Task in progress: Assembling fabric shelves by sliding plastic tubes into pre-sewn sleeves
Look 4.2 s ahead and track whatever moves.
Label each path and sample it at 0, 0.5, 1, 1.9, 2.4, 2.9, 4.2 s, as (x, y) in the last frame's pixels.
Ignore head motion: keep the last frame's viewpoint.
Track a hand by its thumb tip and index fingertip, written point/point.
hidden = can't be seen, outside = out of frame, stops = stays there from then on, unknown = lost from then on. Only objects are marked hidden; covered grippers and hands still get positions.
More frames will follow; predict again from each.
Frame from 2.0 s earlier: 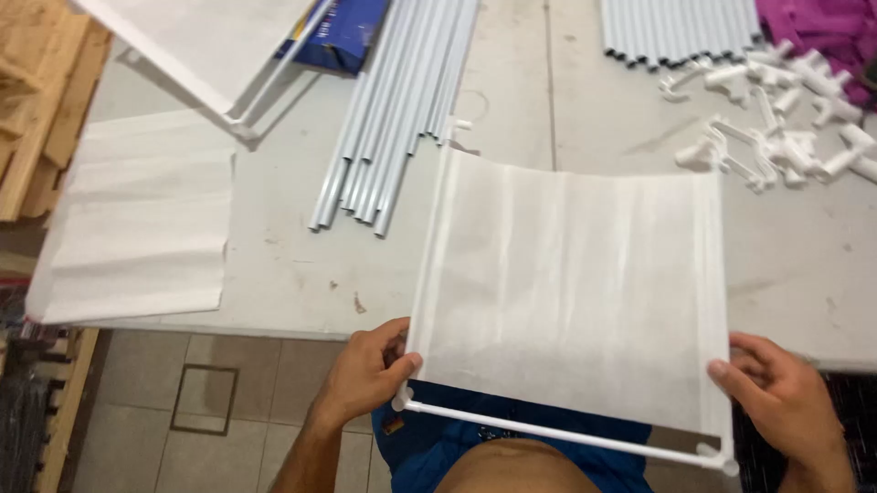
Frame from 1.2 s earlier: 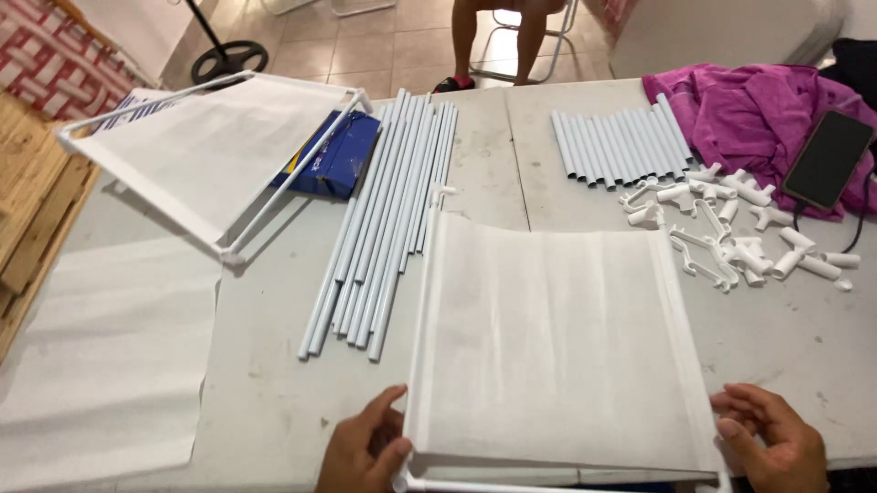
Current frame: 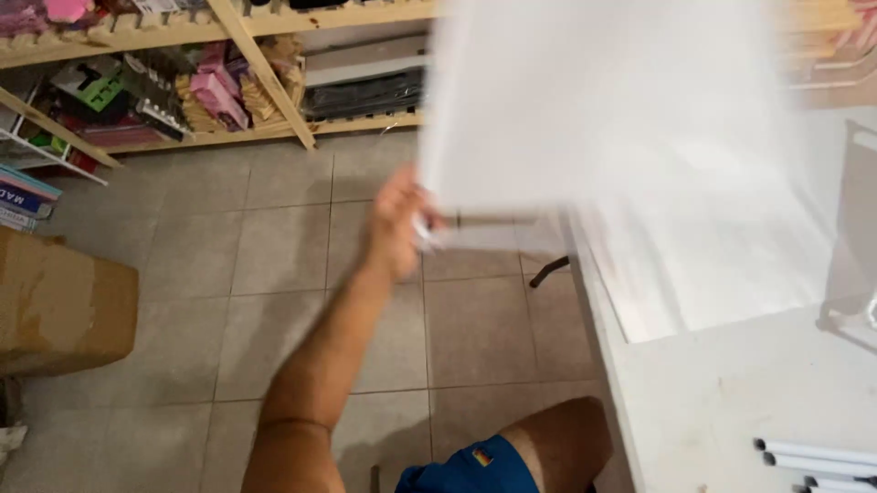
white fabric shelf with tube frame: (610, 96) (852, 54) hidden hidden outside outside outside
left hand: (427, 197)/(431, 174) (759, 77)/(752, 58) (867, 108)/outside unknown

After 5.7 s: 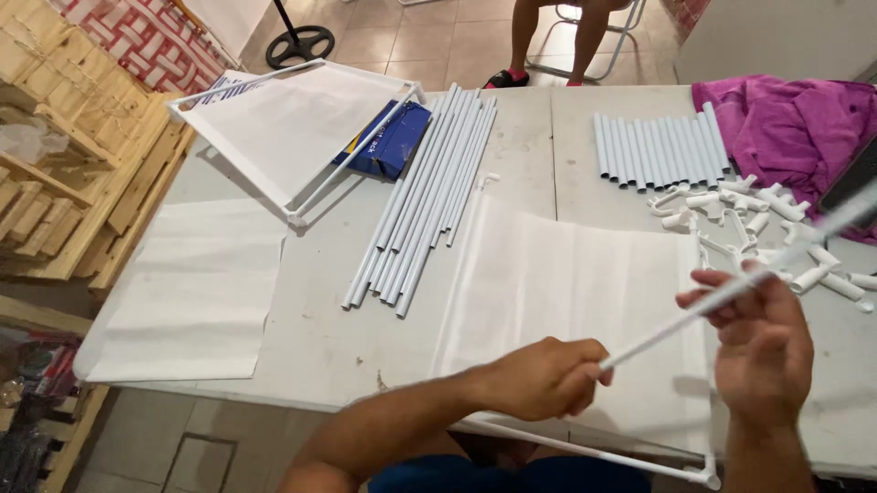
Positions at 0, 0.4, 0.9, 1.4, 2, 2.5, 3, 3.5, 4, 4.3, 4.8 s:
white fabric shelf with tube frame: (582, 318) (563, 332) (562, 328) (531, 309) (517, 326) (525, 338) (517, 321) (540, 343) (491, 403) (471, 443) outside
long white tube: (740, 285) (700, 257) (649, 264) (630, 224) (650, 202) (642, 199) (630, 197) (630, 206) (525, 316) (502, 364) (457, 417)
left hand: (590, 362)/(595, 379) (451, 173)/(460, 179) (481, 159)/(492, 160) (463, 144)/(480, 145) (444, 165)/(468, 169) (453, 174)/(480, 177) (421, 155)/(441, 157) (405, 162)/(426, 156) (378, 244)/(380, 238) (380, 295)/(375, 293) (558, 459)/(562, 430)
right hand: (779, 330)/(749, 273) (738, 308)/(715, 298) (627, 255)/(621, 239) (605, 211)/(605, 200) (645, 196)/(646, 196) (609, 193)/(640, 200) unknown

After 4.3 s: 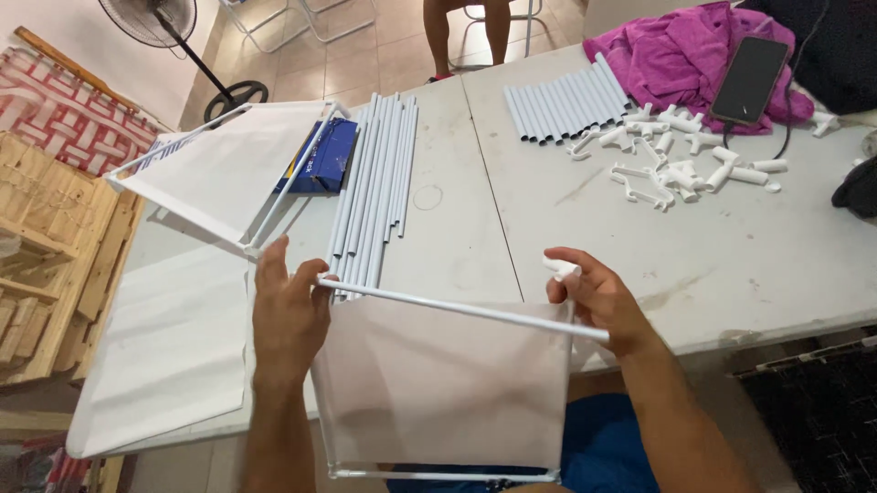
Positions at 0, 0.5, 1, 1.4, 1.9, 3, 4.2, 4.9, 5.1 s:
white fabric shelf with tube frame: (445, 383) (461, 416) (464, 417) (438, 439) (436, 437) (464, 422) (485, 419) (495, 397) (512, 401)
long white tube: (459, 308) (412, 349) (400, 360) (398, 359) (395, 351) (501, 367) (475, 358) (480, 316) (506, 320)
left hand: (332, 274)/(326, 273) (506, 359)/(506, 335) (494, 355)/(476, 353) (490, 347)/(474, 347) (479, 336)/(466, 341) (312, 361)/(337, 388) (308, 365)/(317, 400) (338, 401)/(341, 362) (380, 460)/(394, 440)
right hand: (569, 279)/(550, 254) (557, 290)/(531, 278) (565, 288)/(532, 294) (574, 287)/(536, 296) (535, 319)/(533, 285) (697, 328)/(681, 337) (623, 288)/(642, 326) (634, 309)/(619, 268) (630, 400)/(638, 421)

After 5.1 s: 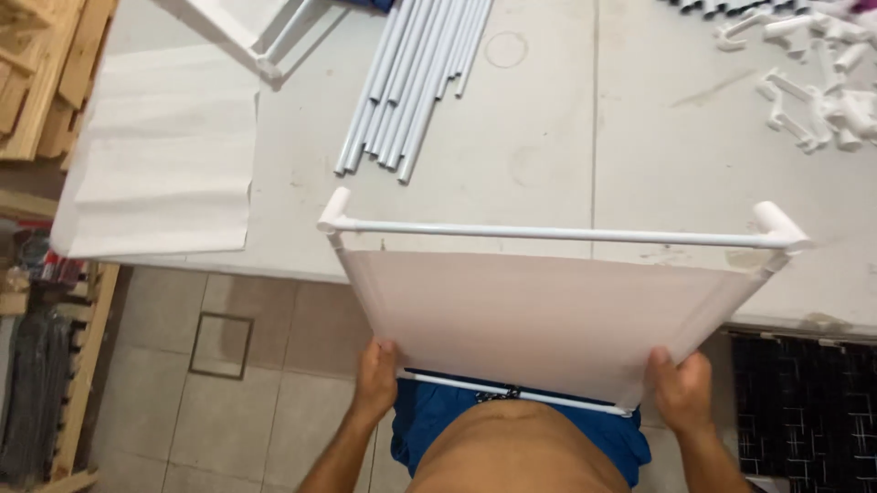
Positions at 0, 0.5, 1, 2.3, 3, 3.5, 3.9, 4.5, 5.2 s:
white fabric shelf with tube frame: (534, 318) (523, 96) outside outside stops
white fabric sheet with sleeves: (164, 153) (164, 153) (164, 153) (148, 152) (531, 222) (587, 260) (621, 212) stops
left hand: (385, 339)/(400, 321) (296, 224)/(308, 243) (195, 27)/(219, 36) (188, 197)/(180, 163) (564, 360)/(583, 360) (502, 380)/(494, 385) (448, 188)/(471, 188) (482, 83)/(465, 79) (563, 297)/(560, 301)
right hand: (660, 348)/(655, 367) (766, 257)/(739, 214) (654, 250)/(680, 229) unknown

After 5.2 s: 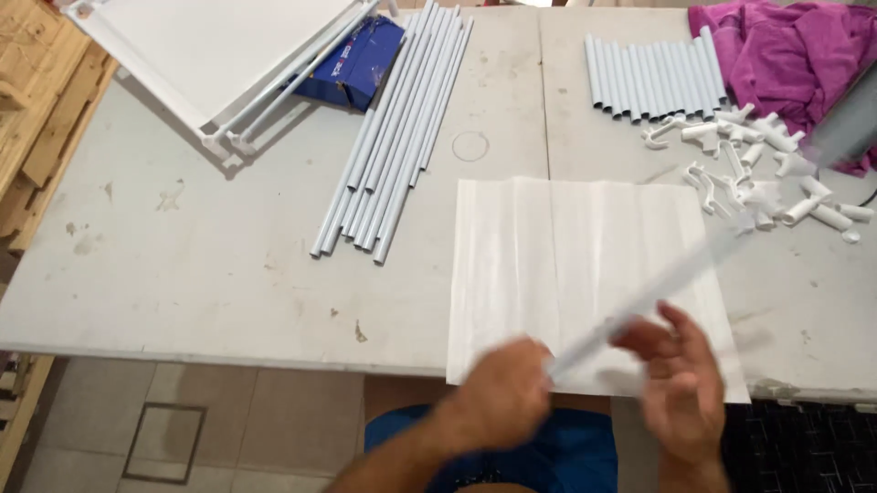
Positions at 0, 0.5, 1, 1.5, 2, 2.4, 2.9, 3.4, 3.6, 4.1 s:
white fabric sheet with sleeves: (586, 285) (591, 287) (567, 319) (527, 319) (516, 316) stops
thin white tube: (658, 290) (807, 344) (734, 317) (628, 269) (756, 352) (758, 349) (775, 344) (782, 336) (771, 343) (764, 349)
thin white tube: (666, 296) (830, 349) (748, 319) (636, 266) (778, 353) (774, 342) (779, 338) (783, 332) (780, 336) (773, 342)
left hand: (540, 371)/(537, 375) (501, 353)/(502, 306) (518, 379)/(512, 317) (556, 280)/(546, 277) (610, 254)/(601, 221) (591, 243)/(602, 231) (594, 239)/(599, 238) (600, 245)/(615, 231) (605, 249)/(617, 239) (611, 249)/(620, 241)
right hand: (679, 368)/(665, 306) (720, 390)/(726, 402) (672, 382)/(697, 390) (640, 316)/(655, 287) (774, 367)/(776, 361) (768, 346)/(771, 341) (785, 348)/(779, 343) (784, 350)/(791, 337) (785, 347)/(785, 332) (769, 351)/(768, 336)

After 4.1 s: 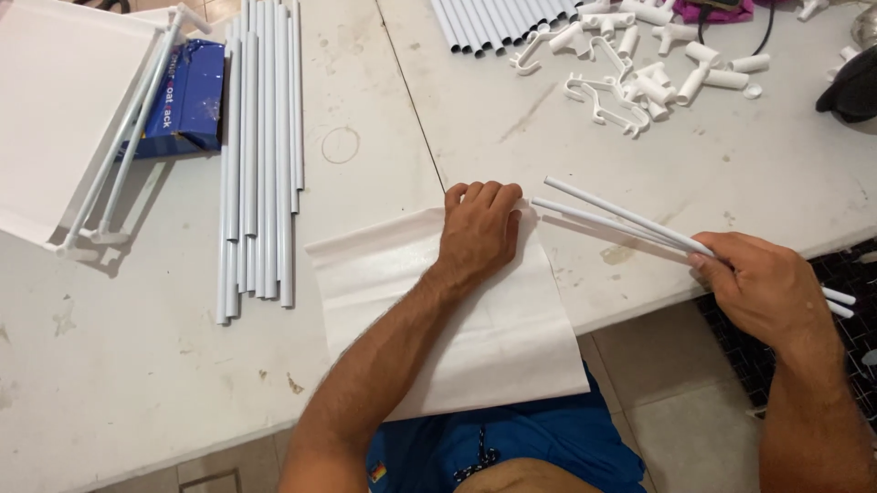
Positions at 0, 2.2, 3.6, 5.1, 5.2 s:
white fabric sheet with sleeves: (445, 315) (466, 317) (478, 276) (484, 243) (484, 243)
thin white tube: (692, 255) (588, 200) (458, 168) (481, 130) (481, 130)
thin white tube: (699, 245) (642, 184) (582, 130) (675, 365) (672, 365)
left hand: (509, 213)/(514, 202) (548, 212)/(536, 213) (537, 162)/(540, 156) (562, 368)/(556, 338) (560, 367)/(557, 338)
right hand: (696, 256)/(693, 240) (677, 189)/(669, 184) (598, 151)/(596, 138) (693, 375)/(675, 357) (689, 375)/(670, 357)

